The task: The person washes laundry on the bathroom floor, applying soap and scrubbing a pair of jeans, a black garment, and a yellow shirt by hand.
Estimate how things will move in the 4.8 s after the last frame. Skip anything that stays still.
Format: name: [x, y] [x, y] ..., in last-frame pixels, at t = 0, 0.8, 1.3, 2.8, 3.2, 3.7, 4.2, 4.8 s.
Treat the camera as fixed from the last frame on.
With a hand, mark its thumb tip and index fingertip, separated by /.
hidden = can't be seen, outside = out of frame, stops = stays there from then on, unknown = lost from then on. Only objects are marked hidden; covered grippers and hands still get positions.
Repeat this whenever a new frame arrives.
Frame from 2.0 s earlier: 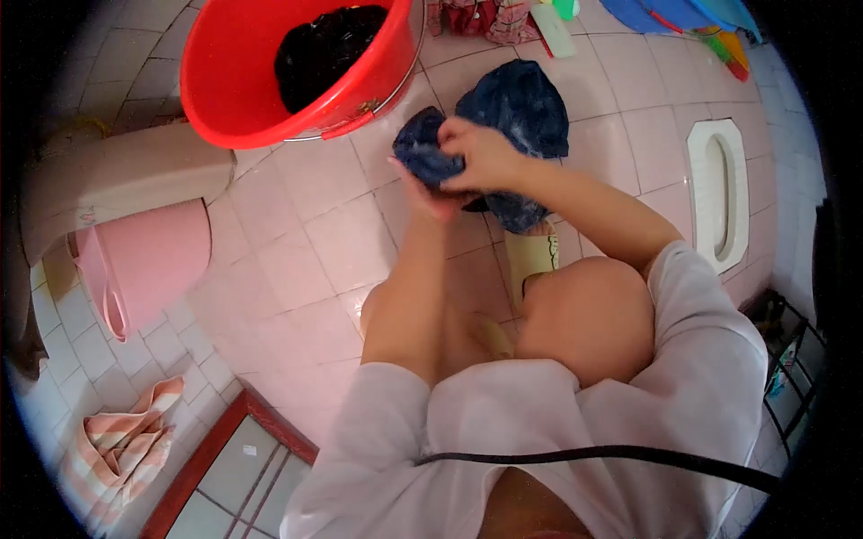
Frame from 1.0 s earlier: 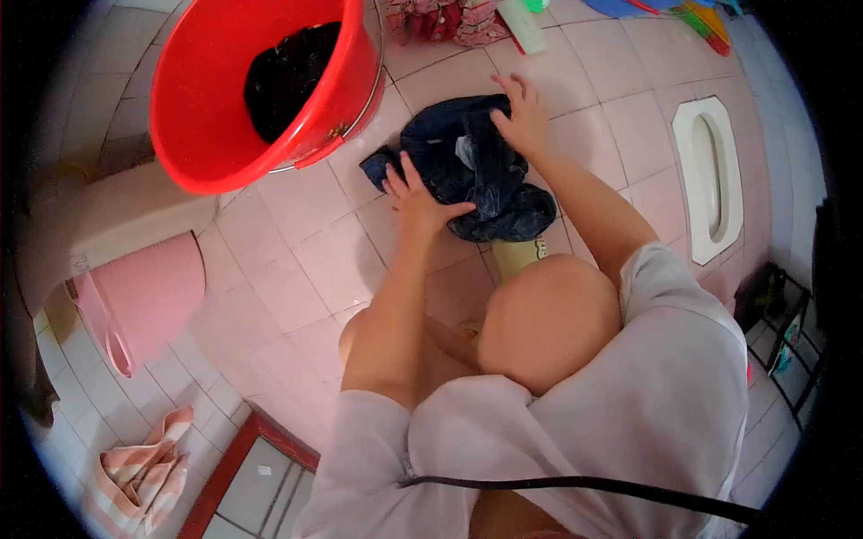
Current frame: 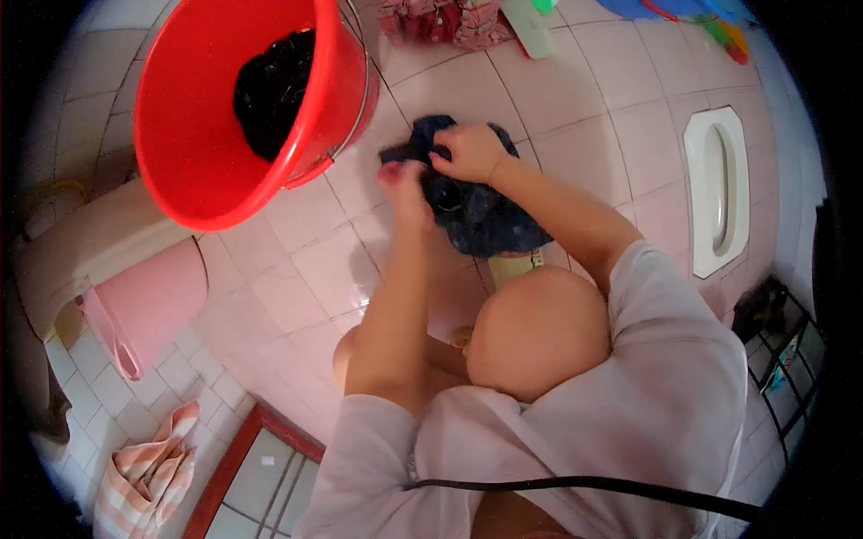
blue jeans: [475, 195] [475, 199] [470, 191] [465, 207] [463, 217] [460, 177] [458, 191] [468, 195]
left hand: [415, 162]/[395, 158] [498, 249]/[464, 179] [482, 212]/[440, 163] [481, 225]/[431, 195] [476, 211]/[432, 172] [459, 217]/[408, 156] [485, 236]/[455, 186] [478, 189]/[432, 157]
right hand: [435, 161]/[447, 153] [470, 196]/[479, 172] [445, 164]/[456, 168] [438, 188]/[446, 178] [428, 170]/[441, 165] [463, 194]/[462, 173] [469, 203]/[473, 187] [442, 145]/[453, 150]

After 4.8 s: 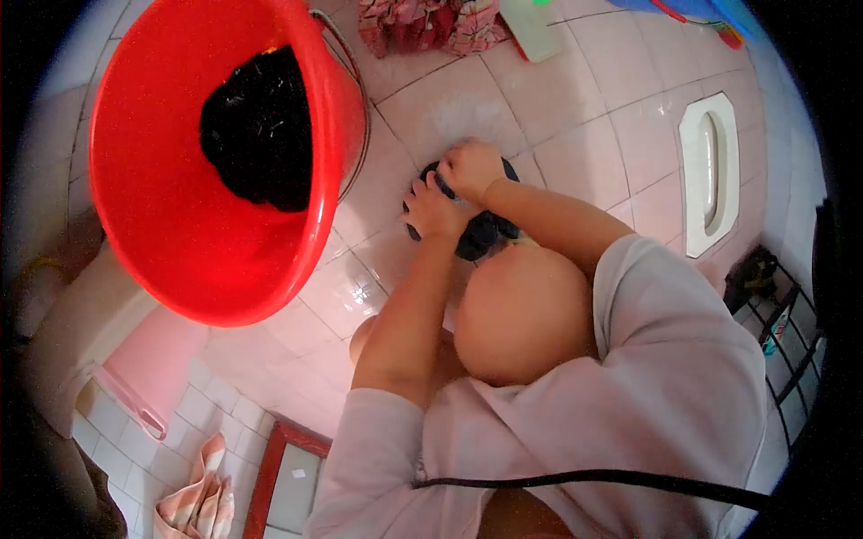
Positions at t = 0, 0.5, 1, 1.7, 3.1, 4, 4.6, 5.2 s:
blue jeans: [469, 209] [452, 198] [466, 144] outside stops
large red bucket: [225, 155] [225, 155] [211, 146] [249, 181] [211, 164] [217, 176] [226, 163] [226, 163]
black pants: [258, 128] [258, 128] [258, 128] [273, 171] hidden [583, 144] [511, 191] [529, 205]
left hand: [482, 208]/[430, 176] [389, 199]/[373, 199] [204, 273]/[176, 269] [286, 321]/[248, 327] [229, 290]/[213, 302] [216, 301]/[207, 294] [516, 225]/[491, 202] [545, 311]/[536, 295]
right hand: [441, 164]/[452, 165] [467, 213]/[484, 160] [519, 162]/[510, 136] [261, 190]/[187, 170] unknown

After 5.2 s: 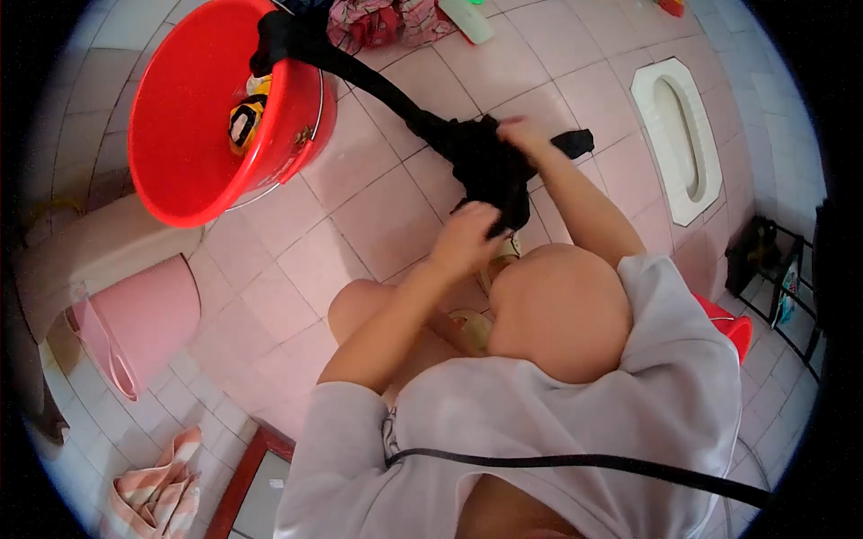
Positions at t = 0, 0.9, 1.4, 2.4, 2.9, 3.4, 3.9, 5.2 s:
black pants: [485, 162] [442, 155] [457, 152] [499, 124] [602, 122] [541, 162] [530, 158] [540, 143]
left hand: [502, 235]/[491, 220] [406, 130]/[405, 126] [545, 173]/[511, 179] [617, 179]/[592, 181] [605, 81]/[585, 83] [489, 134]/[482, 155] [463, 163]/[459, 186] [490, 188]/[478, 211]
right hand: [499, 133]/[497, 127] [471, 90]/[467, 82] [404, 186]/[408, 175] unknown

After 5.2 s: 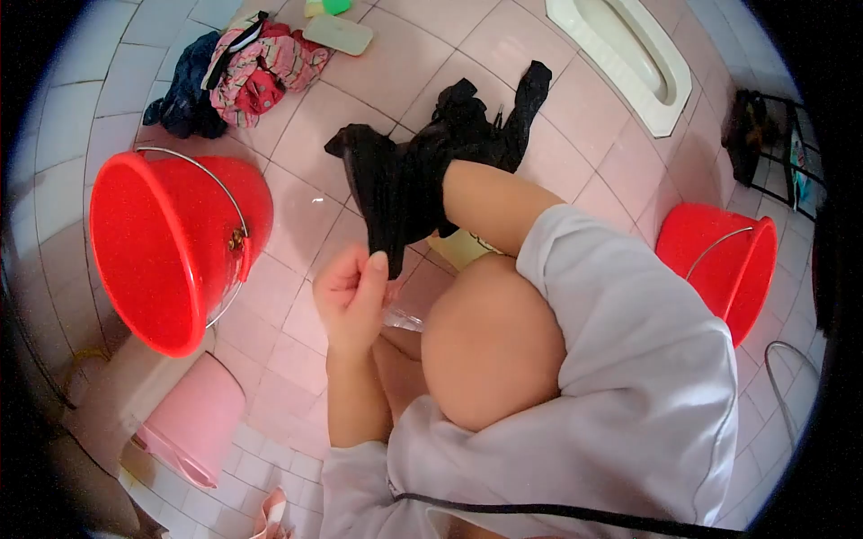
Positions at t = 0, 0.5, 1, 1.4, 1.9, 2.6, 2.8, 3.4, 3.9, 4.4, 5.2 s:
black pants: [418, 168] [409, 166] [402, 171] [384, 185] [368, 199] [361, 198] [364, 204] [390, 152] [397, 147] [407, 135] [404, 143]
pale scrub brush: [338, 35] [338, 35] [338, 35] [338, 35] [338, 35] [338, 35] [338, 35] [338, 35] [338, 35] [312, 61] [322, 69]
left hand: [378, 251]/[376, 279] [307, 200]/[318, 204] [326, 167]/[342, 158] [383, 200]/[331, 182] [278, 251]/[277, 232] [287, 287]/[260, 256] [293, 310]/[261, 270] [341, 311]/[322, 288] [364, 253]/[327, 203] [346, 237]/[333, 199] [336, 233]/[329, 196]

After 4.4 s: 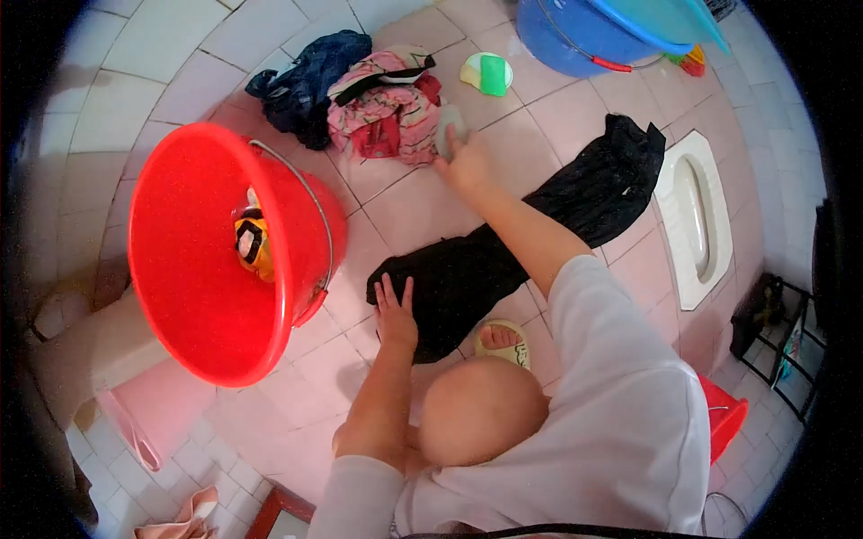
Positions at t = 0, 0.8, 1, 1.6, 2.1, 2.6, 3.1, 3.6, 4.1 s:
black pants: [502, 249] [497, 257] [498, 253] [521, 237] [515, 254] [522, 259] [486, 275] [469, 265] [481, 273]
green soap bar: [492, 74] [484, 63] [489, 72] [482, 165] [472, 251] [473, 259] [513, 225] hidden hidden
left hand: [406, 316]/[409, 277] [399, 309]/[406, 272] [399, 309]/[406, 272] [396, 336]/[396, 320] [399, 343]/[391, 327] [413, 337]/[403, 325] [365, 356]/[352, 357] [413, 360]/[401, 328] [396, 364]/[389, 352]
right hand: [439, 159]/[457, 125] [476, 77]/[494, 53] [484, 92]/[498, 66] [463, 262]/[461, 253] [462, 270]/[459, 245] [475, 264]/[476, 250] [510, 244]/[498, 226] [414, 321]/[406, 314] [568, 160]/[577, 154]

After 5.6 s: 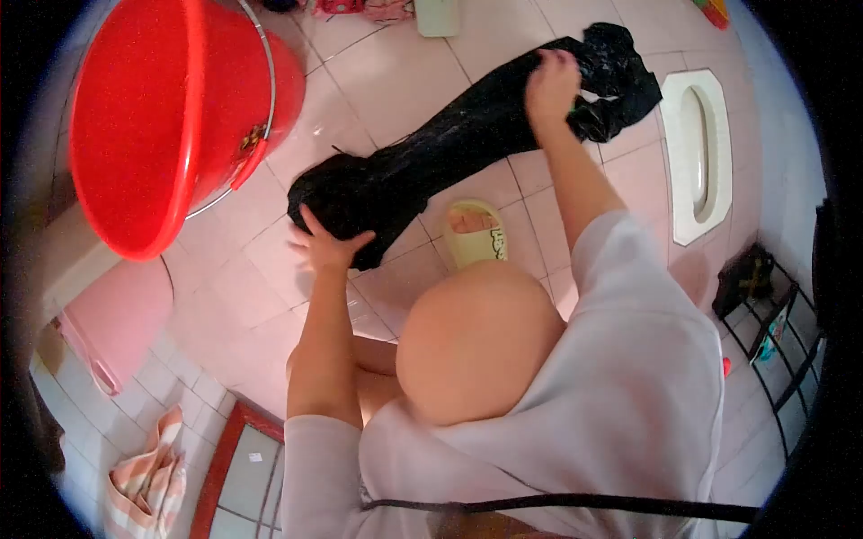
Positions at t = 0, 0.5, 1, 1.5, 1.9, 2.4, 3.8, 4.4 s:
black pants: [458, 141] [434, 156] [448, 145] [467, 144] [457, 151] [422, 132] [446, 155] [448, 164]
green soap bar: hidden [444, 124] [466, 111] [517, 70] [576, 129] hidden [506, 76] [522, 91]
left hand: [362, 233]/[312, 200] [319, 252]/[307, 247] [364, 231]/[325, 187] [354, 236]/[349, 214] [333, 248]/[318, 222] [325, 254]/[320, 240] [305, 273]/[305, 258] [366, 224]/[376, 202]
right hand: [541, 70]/[544, 60] [454, 133]/[433, 125] [429, 135]/[404, 128] [530, 78]/[507, 48] [577, 140]/[572, 101] [626, 88]/[627, 66] [498, 83]/[494, 74] [518, 103]/[507, 81]

